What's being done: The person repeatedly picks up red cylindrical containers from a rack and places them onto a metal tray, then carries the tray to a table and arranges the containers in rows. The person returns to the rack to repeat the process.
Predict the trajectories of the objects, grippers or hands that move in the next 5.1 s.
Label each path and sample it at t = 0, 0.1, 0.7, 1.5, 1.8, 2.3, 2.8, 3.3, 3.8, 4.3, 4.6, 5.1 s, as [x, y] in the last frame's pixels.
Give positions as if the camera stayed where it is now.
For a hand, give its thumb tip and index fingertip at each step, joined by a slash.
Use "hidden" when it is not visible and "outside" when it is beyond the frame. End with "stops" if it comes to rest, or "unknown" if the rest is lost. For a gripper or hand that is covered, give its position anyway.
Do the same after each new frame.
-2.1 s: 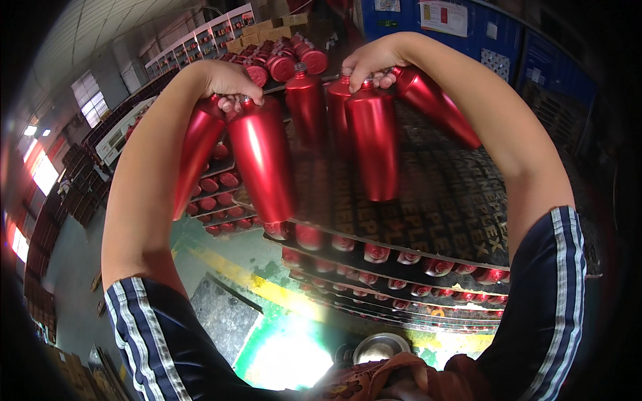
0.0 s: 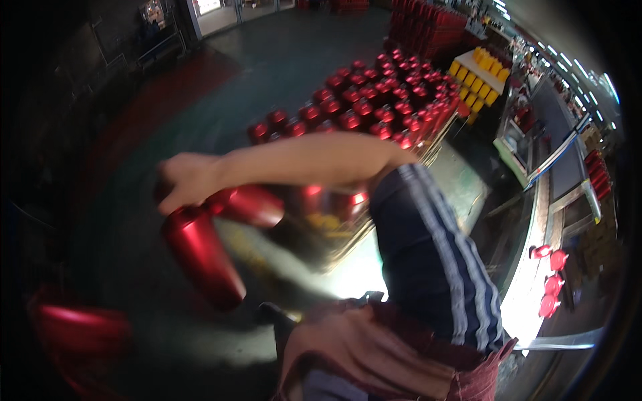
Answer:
bunch of tall red bottles: hidden hidden [124, 198] [179, 77] [208, 50] [260, 19] [308, 0] outside outside [429, 3] [434, 7] [436, 8]
bunch of tall red bottles: [213, 236] [199, 222] [168, 134] [236, 38] [263, 21] [300, 4] outside outside outside [426, 3] [430, 6] [432, 8]
right hand: [168, 211]/[187, 202] [165, 199]/[178, 184] [164, 118]/[174, 110] [241, 35]/[250, 36] [266, 21]/[273, 22] [304, 4]/[310, 5] outside outside outside [430, 0]/[432, 0] [434, 5]/[437, 7] [436, 8]/[439, 10]

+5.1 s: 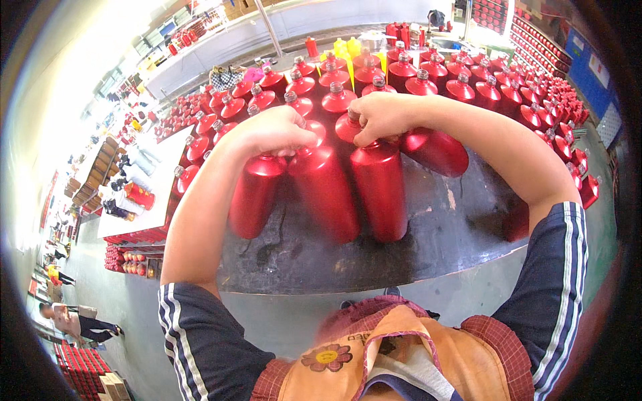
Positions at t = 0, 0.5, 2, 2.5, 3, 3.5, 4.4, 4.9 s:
bunch of tall red bottles: [299, 178] [281, 185] [286, 247] [473, 195] [510, 133] [506, 133] [534, 129] hidden
bunch of tall red bottles: [391, 165] [401, 154] [432, 120] [507, 116] hidden hidden hidden hidden
tall red bottle: [518, 219] [518, 219] [518, 219] [518, 219] [518, 219] [518, 219] [518, 219] [504, 200]
left hand: [313, 143]/[301, 148] [288, 168]/[278, 144] [271, 250]/[264, 232] [407, 163]/[392, 148] [509, 110]/[497, 105] [510, 103]/[494, 96] [519, 172]/[493, 124] [508, 218]/[487, 188]
right hand: [364, 144]/[365, 126] [383, 143]/[382, 119] [426, 77]/[428, 80] [559, 231]/[568, 215] [581, 247]/[587, 237] [575, 259]/[580, 249] [583, 233]/[596, 224] [565, 209]/[574, 187]

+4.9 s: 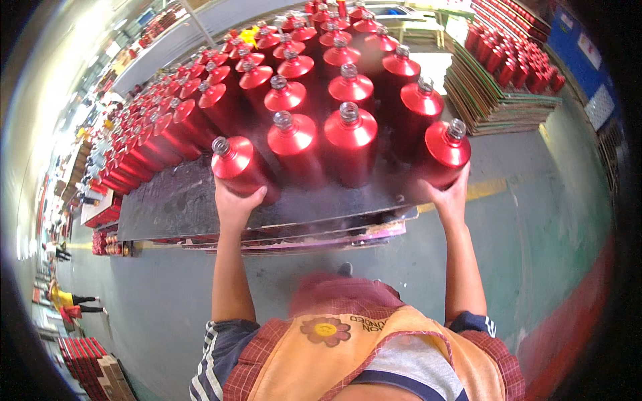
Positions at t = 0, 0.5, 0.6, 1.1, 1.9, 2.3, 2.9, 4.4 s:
tall red bottle: [241, 168] [236, 127] [227, 129] hidden hidden hidden hidden hidden
left hand: [264, 187]/[226, 158] [259, 146]/[226, 130] [247, 153]/[216, 140] [315, 214]/[317, 214] [409, 85]/[409, 86] [403, 39]/[404, 41] [402, 23]/[402, 25] [483, 0]/[484, 2]
right hand: [418, 180]/[455, 146] [452, 206]/[471, 166] [463, 204]/[475, 168] [523, 161]/[521, 146] [495, 71]/[495, 65] [456, 37]/[455, 34] [446, 23]/[448, 23] [511, 27]/[512, 28]

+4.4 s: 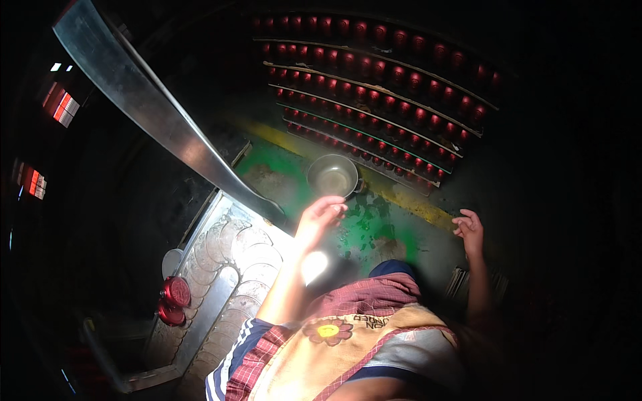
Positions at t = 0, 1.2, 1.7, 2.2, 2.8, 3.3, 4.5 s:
tall red bottle: hidden outside hidden hidden [536, 266] [528, 289] hidden
tall red bottle: hidden hidden hidden [567, 197] [526, 303] [512, 311] hidden
dark printed plywood board: hidden [477, 46] [477, 46] [477, 46] [477, 46] [477, 46] [376, 38]
left hand: [336, 208]/[339, 202] outside unknown
right hand: [460, 222]/[461, 212] [533, 106]/[538, 106] [505, 72]/[513, 72] [493, 86]/[507, 74] [523, 300]/[525, 310] [510, 312]/[513, 318] [485, 47]/[493, 55]

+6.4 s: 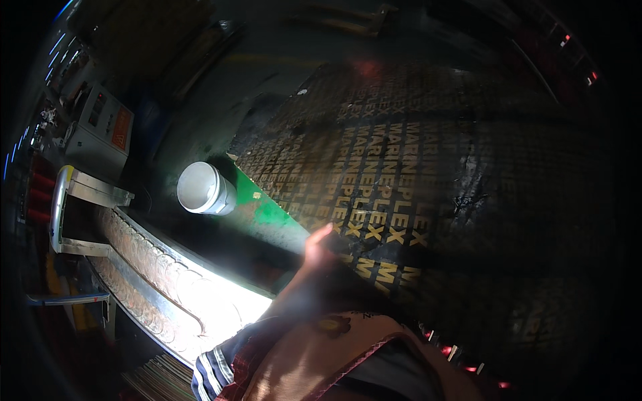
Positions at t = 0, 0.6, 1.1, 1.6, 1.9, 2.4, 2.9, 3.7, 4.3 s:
dark printed plywood board: [421, 185] [435, 188] [379, 99] [337, 36] [311, 24] [305, 17] [304, 37] hidden hidden
left hand: [328, 226]/[343, 226] [319, 206]/[327, 200] [291, 116]/[295, 116] [273, 53]/[276, 55] [272, 34]/[276, 36] [270, 35]/[272, 34] [333, 174]/[333, 174] outside outside
right hand: [614, 220]/[612, 225] [550, 195]/[550, 201] [520, 105]/[524, 115] [432, 16]/[440, 20] outside outside [358, 55]/[361, 58] [142, 374]/[142, 376] outside

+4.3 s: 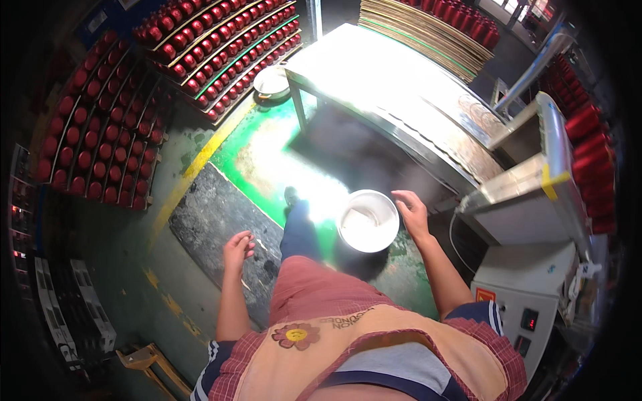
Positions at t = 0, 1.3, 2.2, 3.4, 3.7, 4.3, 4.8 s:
short red flask bottle: hidden [148, 18] [211, 14] [365, 38] [408, 77] [401, 47] [401, 47]
short red flask bottle: hidden outside outside [404, 48] [441, 84] [401, 40] hidden
left hand: [247, 239]/[249, 234] [154, 32]/[145, 28] [205, 42]/[221, 40] [356, 77]/[371, 67] [384, 110]/[401, 105] [269, 32]/[274, 28] [184, 5]/[175, 0]
right hand: [398, 202]/[395, 195] [178, 8]/[173, 4] [259, 20]/[252, 21] [400, 96]/[411, 88] [424, 120]/[433, 114] [306, 40]/[309, 28] outside

